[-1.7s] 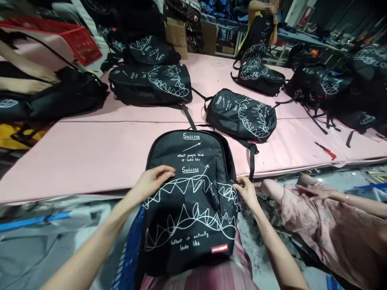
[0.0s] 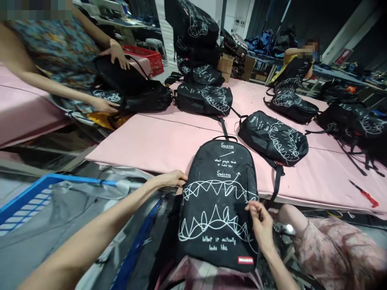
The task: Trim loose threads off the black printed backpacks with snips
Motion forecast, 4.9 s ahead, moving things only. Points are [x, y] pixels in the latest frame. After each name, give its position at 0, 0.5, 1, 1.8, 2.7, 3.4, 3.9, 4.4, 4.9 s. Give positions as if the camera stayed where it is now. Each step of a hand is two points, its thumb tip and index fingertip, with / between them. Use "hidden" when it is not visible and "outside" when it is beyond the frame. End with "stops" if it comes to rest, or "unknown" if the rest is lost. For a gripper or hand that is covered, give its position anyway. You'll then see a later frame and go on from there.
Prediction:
black printed backpack: [219, 205] [216, 205] [220, 205] [216, 205] [219, 210] [224, 212] [221, 211] [222, 211] [212, 206]
small thread snips: [261, 215] [241, 227] [220, 241] [245, 204] [237, 205] [255, 213] [237, 220] [241, 216] [230, 237]
left hand: [187, 184]/[187, 185] [190, 161]/[191, 162] unknown
right hand: [250, 209]/[246, 205] [197, 250]/[188, 251] [206, 239]/[201, 244] [243, 201]/[233, 197] [230, 209]/[235, 217] [252, 218]/[252, 207] [241, 224]/[237, 221] [234, 217]/[230, 212] [219, 239]/[218, 243]

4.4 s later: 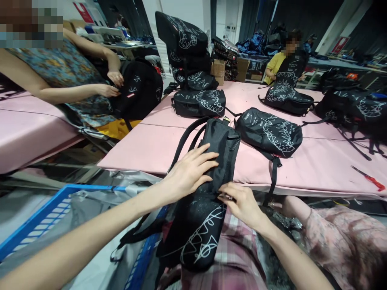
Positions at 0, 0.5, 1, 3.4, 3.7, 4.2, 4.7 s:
black printed backpack: [209, 192] [201, 190] [200, 187] [214, 187] [204, 190] [216, 191] [218, 190]
small thread snips: [227, 197] [218, 214] [213, 223] hidden hidden [222, 179] [228, 184]
left hand: [210, 177]/[218, 167] [208, 181]/[219, 165] [186, 217]/[186, 217] [180, 172]/[183, 171] [204, 162]/[207, 150] [217, 169]/[225, 160] [224, 167]/[230, 161]
right hand: [221, 197]/[217, 194] [207, 216]/[207, 220] [209, 216]/[206, 221] [231, 214]/[210, 208] [231, 214]/[206, 207] [220, 183]/[220, 179] [221, 189]/[221, 190]

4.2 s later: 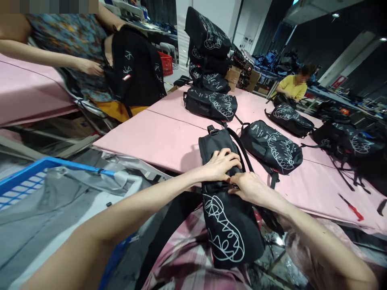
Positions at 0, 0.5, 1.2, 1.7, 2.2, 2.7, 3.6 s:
black printed backpack: [227, 197] [230, 196] [240, 195] [242, 194] [244, 192] [242, 194] [241, 195]
small thread snips: [235, 186] [242, 193] [266, 220] [267, 251] [270, 247] [266, 246] [266, 246]
left hand: [232, 176]/[241, 168] [236, 175]/[243, 170] [241, 222]/[239, 216] [241, 226]/[240, 234] [250, 212]/[247, 216] [251, 214]/[247, 219] [253, 215]/[248, 218]
right hand: [233, 190]/[232, 186] [234, 196]/[234, 197] [255, 223]/[258, 220] [264, 232]/[259, 238] [263, 229]/[258, 231] [260, 227]/[254, 228] [260, 230]/[255, 229]

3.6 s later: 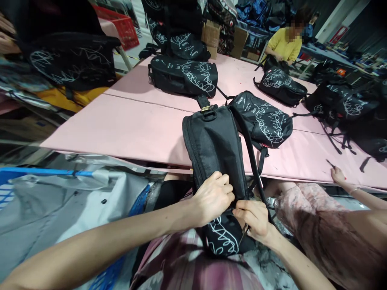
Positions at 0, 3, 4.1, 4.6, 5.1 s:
black printed backpack: [218, 181] [241, 152] [257, 171] [259, 154] [240, 152]
small thread snips: [244, 232] [340, 217] [363, 115] [338, 114] [315, 102]
left hand: [233, 200]/[227, 204] [217, 146]/[216, 154] [211, 178]/[220, 176] [245, 80]/[265, 26] [268, 158]/[285, 130]
right hand: [238, 216]/[232, 216] [310, 197]/[287, 186] [361, 103]/[350, 111] [320, 97]/[316, 118] [306, 98]/[306, 106]

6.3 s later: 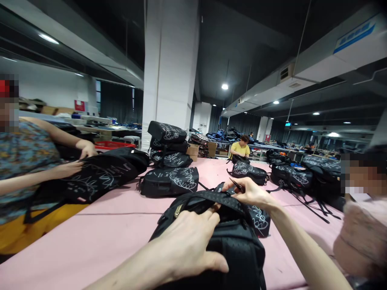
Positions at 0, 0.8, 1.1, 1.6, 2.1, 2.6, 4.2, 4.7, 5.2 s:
black printed backpack: [212, 246] [201, 262] [201, 255] [201, 254] [208, 251] [209, 262] hidden [241, 213] [212, 245]
small thread snips: [237, 185] [218, 184] [217, 184] [223, 192] [232, 190] [238, 196] hidden [254, 209] [252, 202]
left hand: [226, 268]/[215, 234] outside/[208, 264] [199, 192]/[197, 199] [200, 194]/[189, 204] [215, 216]/[217, 214] [232, 274]/[225, 258] unknown
right hand: [229, 199]/[221, 194] [210, 190]/[217, 197] [210, 191]/[219, 197] [217, 198]/[222, 202] [221, 195]/[226, 203] [224, 200]/[226, 205] unknown

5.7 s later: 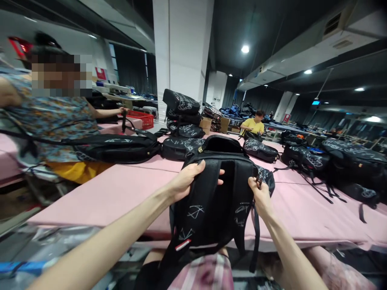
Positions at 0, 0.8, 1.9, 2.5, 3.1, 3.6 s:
black printed backpack: [213, 201] [193, 252] [199, 223] [205, 218] [201, 223] [196, 234]
small thread snips: [259, 183] [226, 233] hidden [247, 200] stops
left hand: [209, 163]/[221, 173] [189, 219]/[197, 230] [217, 172]/[219, 168] [234, 182]/[227, 185] [210, 195]/[213, 184] unknown
right hand: [250, 177]/[252, 186] [218, 233]/[218, 241] unknown

